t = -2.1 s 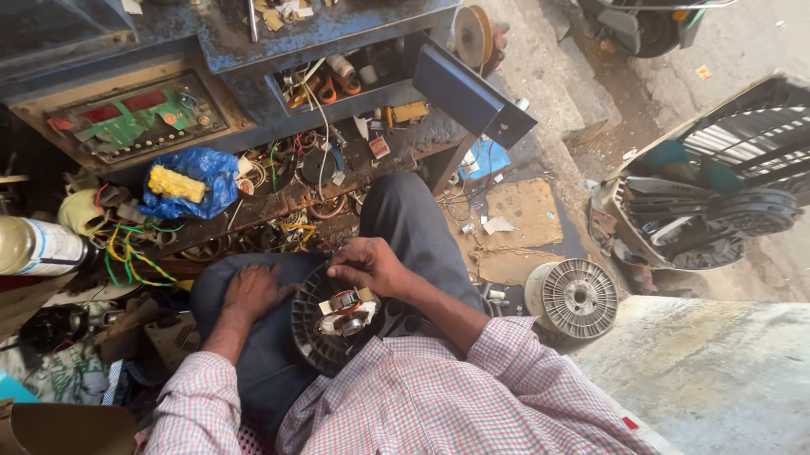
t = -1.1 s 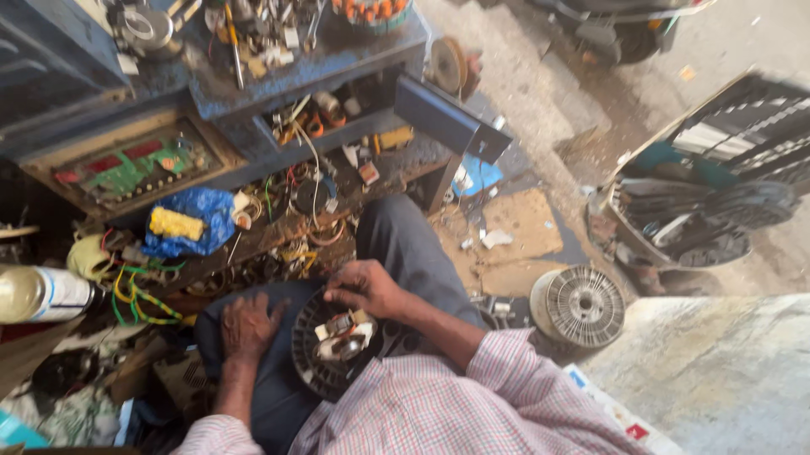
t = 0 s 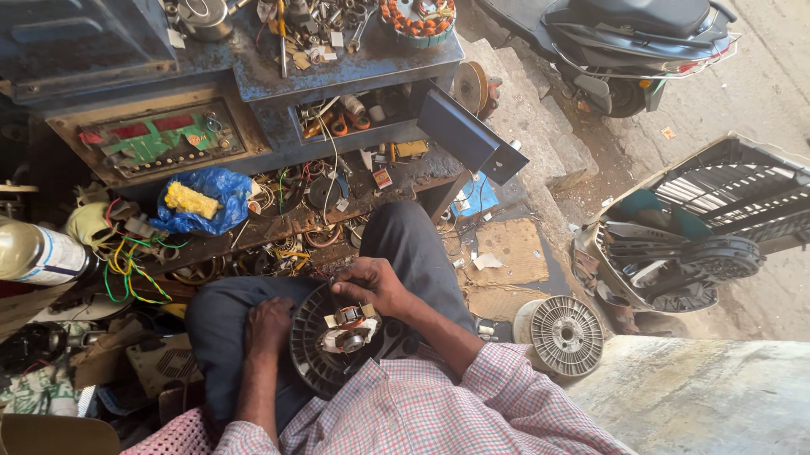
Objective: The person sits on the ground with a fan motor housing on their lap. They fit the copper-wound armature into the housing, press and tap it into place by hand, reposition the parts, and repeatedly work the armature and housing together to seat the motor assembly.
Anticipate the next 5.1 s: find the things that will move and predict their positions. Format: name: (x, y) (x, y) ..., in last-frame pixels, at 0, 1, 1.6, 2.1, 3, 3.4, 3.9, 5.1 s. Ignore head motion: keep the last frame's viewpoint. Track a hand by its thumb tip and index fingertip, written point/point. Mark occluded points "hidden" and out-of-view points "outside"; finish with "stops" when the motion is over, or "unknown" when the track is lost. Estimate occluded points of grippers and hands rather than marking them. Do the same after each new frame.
left hand: (300, 296)/(299, 291) (287, 293)/(259, 281) (293, 293)/(264, 272) (292, 283)/(265, 287) (286, 294)/(270, 291) (287, 289)/(270, 286) (359, 304)/(349, 301) (354, 316)/(347, 313)
right hand: (336, 290)/(339, 284) (337, 292)/(340, 287) (337, 292)/(340, 286) (337, 291)/(339, 285) (337, 290)/(340, 286) (341, 290)/(340, 283) (372, 285)/(370, 278) (401, 382)/(395, 378)

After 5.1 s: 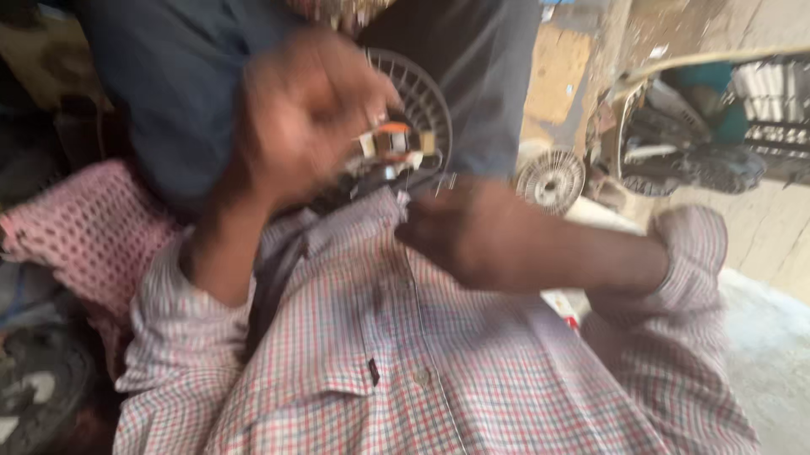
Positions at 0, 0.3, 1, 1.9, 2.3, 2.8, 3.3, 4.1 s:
left hand: (403, 128)/(393, 118) (373, 173)/(369, 167) (382, 198)/(381, 188) (404, 97)/(386, 86) (379, 183)/(376, 174) (405, 125)/(395, 100) (426, 91)/(415, 72) (374, 144)/(362, 139)
right hand: (430, 228)/(421, 220) (405, 82)/(404, 73) (417, 129)/(408, 124) (454, 69)/(445, 67) (408, 125)/(398, 114) (434, 186)/(420, 186) (441, 171)/(437, 171) (411, 178)/(412, 171)

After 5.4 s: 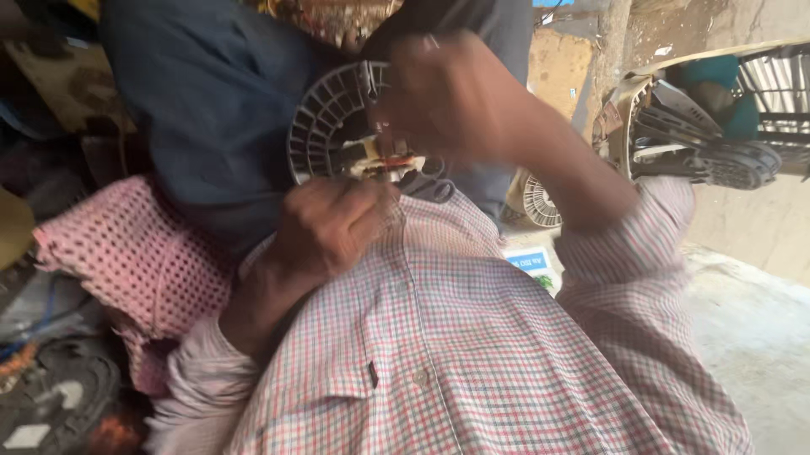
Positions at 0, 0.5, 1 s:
left hand: (399, 199)/(381, 188) (405, 133)/(401, 128) (396, 98)/(388, 81)
right hand: (415, 139)/(411, 132) (416, 204)/(410, 199) (443, 157)/(434, 157)

